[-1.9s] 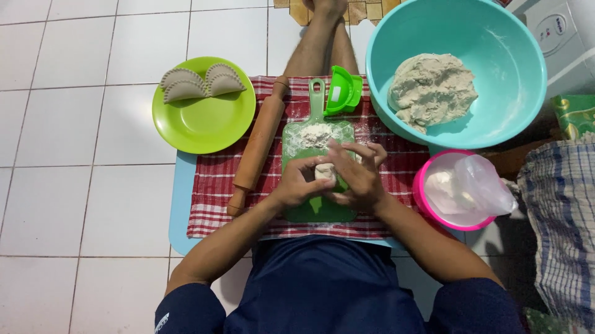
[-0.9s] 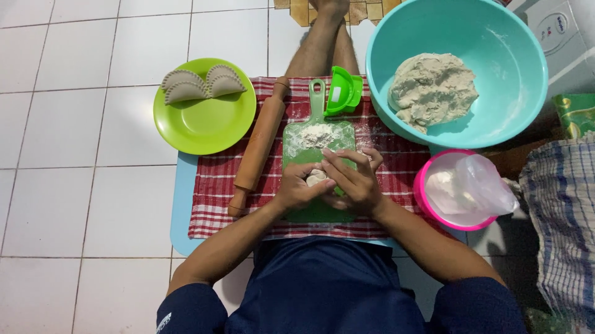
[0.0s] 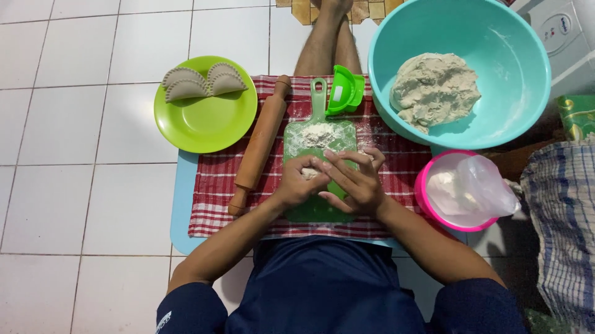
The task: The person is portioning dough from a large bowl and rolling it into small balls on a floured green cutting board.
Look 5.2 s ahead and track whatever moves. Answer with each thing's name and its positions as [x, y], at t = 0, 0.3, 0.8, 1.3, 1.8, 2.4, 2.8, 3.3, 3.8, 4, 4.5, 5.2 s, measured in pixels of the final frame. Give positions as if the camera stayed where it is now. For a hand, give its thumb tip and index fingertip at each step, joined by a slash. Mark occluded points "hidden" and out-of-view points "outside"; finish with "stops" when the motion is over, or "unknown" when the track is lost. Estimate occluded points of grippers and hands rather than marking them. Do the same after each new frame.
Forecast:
small dough ball: [311, 174] [317, 170] [327, 179] [321, 173] [323, 180] [326, 178] [328, 175] [304, 171] [301, 177] [310, 172] [306, 176] [300, 172]
left hand: [331, 175]/[323, 173] [324, 168]/[330, 157] [326, 176]/[334, 176] [329, 171]/[331, 169] [333, 185]/[337, 174] [330, 195]/[337, 171] [327, 171]/[337, 161] [311, 167]/[315, 167] [316, 172]/[306, 185] [307, 157]/[315, 159] [301, 157]/[316, 165] [295, 153]/[312, 167]
right hand: [318, 192]/[320, 164] [315, 184]/[320, 161] [326, 172]/[319, 164] [317, 177]/[322, 157] [318, 186]/[320, 166] [321, 189]/[321, 163] [314, 189]/[326, 157] [327, 178]/[330, 161] [343, 163]/[336, 152] [346, 160]/[337, 150] [308, 196]/[311, 170] [304, 201]/[303, 175]

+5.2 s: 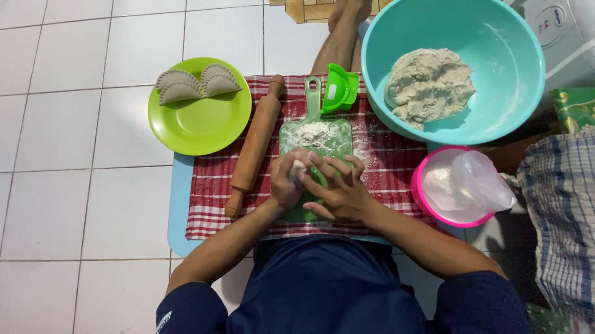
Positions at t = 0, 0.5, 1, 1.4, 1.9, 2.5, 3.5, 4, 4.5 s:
small dough ball: [297, 172] [300, 171] [298, 168] [306, 172] [316, 178] [319, 175] hidden hidden hidden
left hand: [292, 154]/[309, 167] [295, 152]/[304, 159] [313, 158]/[317, 148] [300, 156]/[312, 167] [300, 158]/[329, 145] [320, 162]/[327, 167] [445, 177]/[434, 162] unknown
right hand: [301, 202]/[300, 175] [315, 188]/[317, 160] [315, 188]/[318, 160] [311, 190]/[316, 160] [311, 187]/[312, 163] [313, 179]/[317, 159] [323, 175]/[332, 143] [354, 198]/[363, 175] [331, 168]/[344, 140]

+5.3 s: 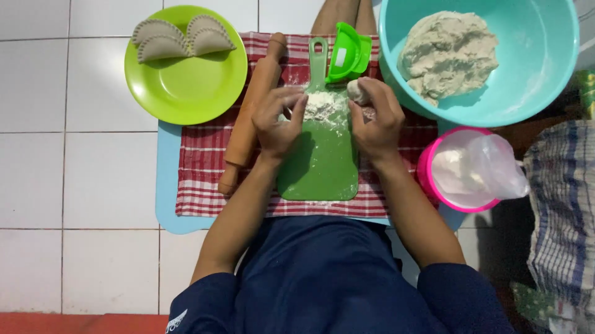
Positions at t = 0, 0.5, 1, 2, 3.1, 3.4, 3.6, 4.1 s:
small dough ball: [355, 91] [340, 103] [325, 115] [287, 113] [301, 98] [319, 125] [326, 125] [325, 121]
left hand: [305, 92]/[303, 95] [300, 91]/[300, 112] [303, 96]/[325, 91] [283, 89]/[289, 95] [302, 100]/[298, 77] [332, 134]/[336, 95] [333, 132]/[338, 118] [338, 129]/[341, 114]
right hand: [346, 95]/[358, 79] [331, 113]/[330, 102] [327, 123]/[331, 105] [318, 122]/[337, 81] [317, 122]/[336, 80] [317, 130]/[324, 109] [324, 124]/[324, 112] [326, 121]/[330, 108]

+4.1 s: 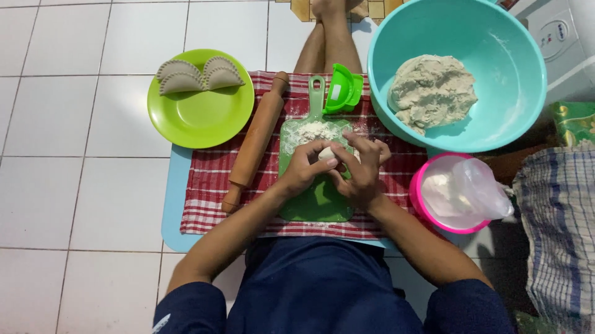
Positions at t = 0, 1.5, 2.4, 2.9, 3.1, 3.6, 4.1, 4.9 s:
small dough ball: [327, 157] [301, 165] [329, 164] [325, 167] [323, 162] [323, 167] [316, 179] [325, 172]
left hand: [338, 164]/[341, 152] [324, 168]/[309, 175] [337, 171]/[336, 151] [337, 183]/[338, 152] [334, 169]/[337, 152] [335, 173]/[336, 157] [323, 166]/[335, 167] [329, 185]/[335, 176]
right hand: [328, 157]/[331, 146] [317, 177]/[321, 153] [328, 164]/[328, 148] [324, 171]/[325, 157] [322, 166]/[324, 151] [321, 169]/[325, 152] [314, 175]/[314, 174] [317, 178]/[324, 156]

